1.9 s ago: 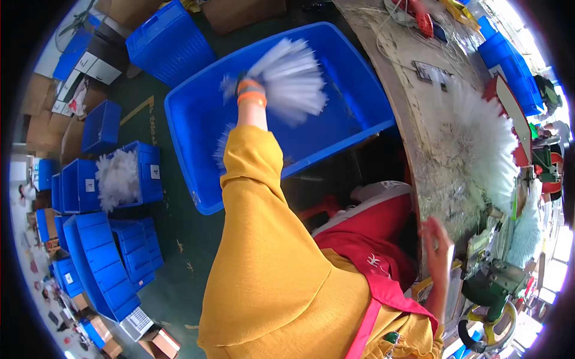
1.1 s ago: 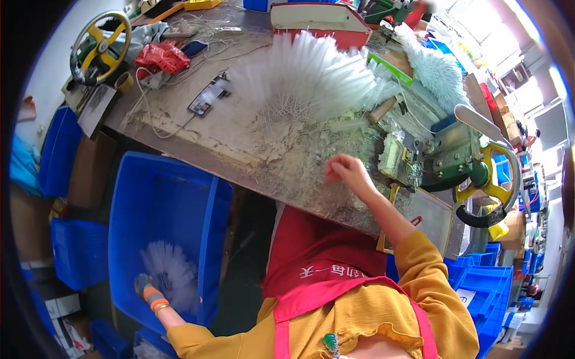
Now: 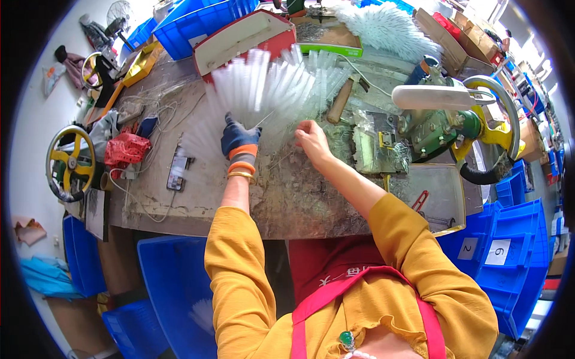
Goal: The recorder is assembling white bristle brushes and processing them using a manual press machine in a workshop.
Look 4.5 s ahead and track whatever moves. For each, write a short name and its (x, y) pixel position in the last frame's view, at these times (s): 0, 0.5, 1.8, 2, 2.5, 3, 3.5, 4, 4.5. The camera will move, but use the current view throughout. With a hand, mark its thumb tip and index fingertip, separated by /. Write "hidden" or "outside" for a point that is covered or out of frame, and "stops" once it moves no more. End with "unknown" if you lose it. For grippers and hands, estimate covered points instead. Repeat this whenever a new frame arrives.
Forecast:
bundle of white bristle brushes: (256, 90) (277, 91) (285, 99) (285, 92) (289, 91) (290, 38) (272, 97) (273, 119) (249, 125)
left hand: (257, 129)/(226, 115) (282, 147)/(265, 128) (314, 173)/(305, 154) (306, 158)/(298, 146) (310, 159)/(311, 146) (297, 145)/(292, 128) (291, 146)/(288, 133) (331, 146)/(330, 135) (261, 172)/(267, 167)
right hand: (293, 131)/(295, 128) (261, 121)/(268, 127) (292, 138)/(326, 108) (302, 128)/(327, 101) (304, 129)/(324, 113) (326, 91)/(336, 71) (291, 152)/(301, 133) (303, 164)/(308, 153) (290, 161)/(297, 153)

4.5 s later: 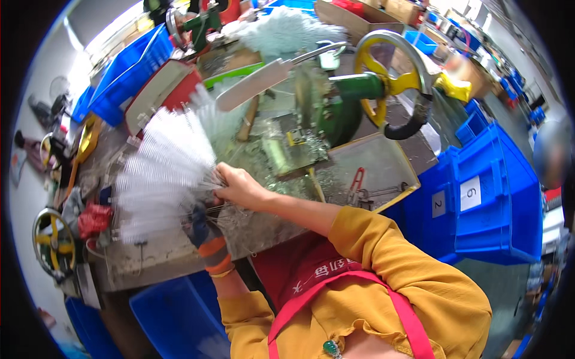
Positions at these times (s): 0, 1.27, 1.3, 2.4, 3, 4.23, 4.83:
bundle of white bristle brushes: (166, 171) (187, 112) (186, 102) (184, 140) (172, 119) (181, 159) (207, 194)
left hand: (194, 206)/(198, 201) (188, 224)/(182, 218) (188, 225)/(183, 220) (199, 226)/(196, 217) (199, 224)/(196, 216) (204, 228)/(197, 224) (237, 229)/(224, 218)
right hand: (213, 189)/(218, 180) (236, 143)/(232, 135) (239, 127)/(236, 122) (211, 152)/(220, 132) (208, 136)/(214, 126) (224, 202)/(227, 199) (251, 230)/(252, 227)

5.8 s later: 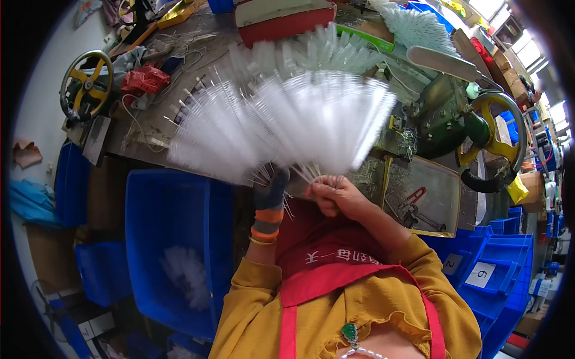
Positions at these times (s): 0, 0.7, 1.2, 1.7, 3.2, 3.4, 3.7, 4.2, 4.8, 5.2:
bundle of white bristle brushes: (319, 121) (334, 135) (322, 96) (225, 149) (309, 147) (294, 142) (290, 143) (296, 146) (291, 149) (313, 155)
left hand: (276, 171)/(268, 159) (236, 147)/(231, 137) (264, 146)/(268, 141) (322, 214)/(338, 215) (312, 181)/(314, 176) (310, 133)/(313, 126) (300, 116)/(306, 95) (306, 123)/(308, 100) (294, 116)/(297, 105) (268, 111)/(277, 100)
right hand: (316, 184)/(310, 193) (336, 165)/(335, 152) (318, 152)/(317, 141) (282, 177)/(281, 157) (357, 196)/(306, 230) (370, 172)/(362, 121) (302, 103)/(303, 87) (296, 81)/(300, 75) (285, 88)/(293, 51) (367, 122)/(366, 116)

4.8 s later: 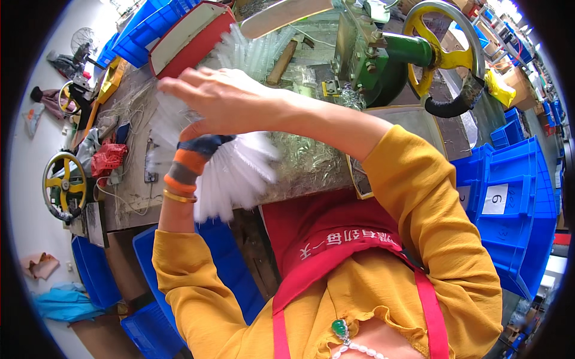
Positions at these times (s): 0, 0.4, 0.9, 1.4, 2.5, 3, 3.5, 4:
bundle of white bristle brushes: (232, 166) (261, 158) (283, 139) (279, 140) (292, 128) (289, 125) (292, 122) (295, 118)
left hand: (227, 133)/(227, 121) (203, 141)/(209, 126) (247, 120)/(248, 112) (234, 117)/(238, 112) (257, 90)/(262, 87) (247, 94)/(253, 86) (250, 92)/(255, 85) (257, 86)/(260, 80)
right hand: (191, 123)/(182, 88) (294, 103)/(301, 94) (299, 146)/(303, 99) (319, 133)/(323, 91) (466, 54)/(467, 58) (466, 67)/(467, 67) (457, 85)/(461, 84) (468, 53)/(469, 59)

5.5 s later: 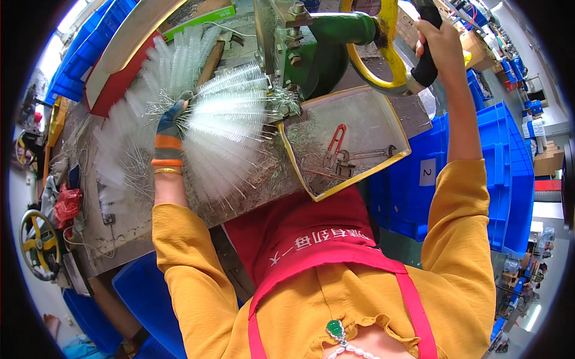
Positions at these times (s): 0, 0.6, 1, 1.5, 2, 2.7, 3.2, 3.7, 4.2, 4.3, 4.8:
bundle of white bristle brushes: (226, 126) (227, 125) (222, 118) (225, 118) (225, 117) (232, 117) (238, 115) (238, 115) (228, 111) (228, 109) hidden
left hand: (183, 100)/(189, 93) (182, 106)/(188, 98) (178, 109)/(182, 100) (179, 106)/(184, 99) (181, 103)/(189, 98) (186, 96)/(191, 94) (195, 99)/(200, 98) (195, 94)/(197, 94) (188, 92)/(187, 90) (189, 91)/(188, 89) unknown
right hand: (417, 25)/(419, 33) (420, 41)/(426, 42) (421, 48)/(427, 49) (415, 54)/(420, 57) (423, 33)/(426, 38) (417, 59)/(423, 61) (425, 25)/(428, 32) (416, 60)/(422, 60) (422, 8)/(423, 18) (423, 10)/(424, 21) (427, 23)/(428, 31)

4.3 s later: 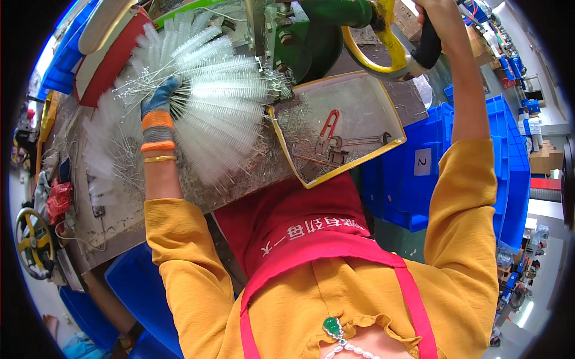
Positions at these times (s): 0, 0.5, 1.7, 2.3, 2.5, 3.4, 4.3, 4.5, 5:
right hand: outside/(419, 8) (422, 9)/(423, 17) (410, 41)/(413, 43) outside/(418, 9) (408, 30)/(413, 30) (414, 27)/(420, 30) (408, 46)/(415, 46) (411, 34)/(419, 36) (416, 1)/(419, 10)

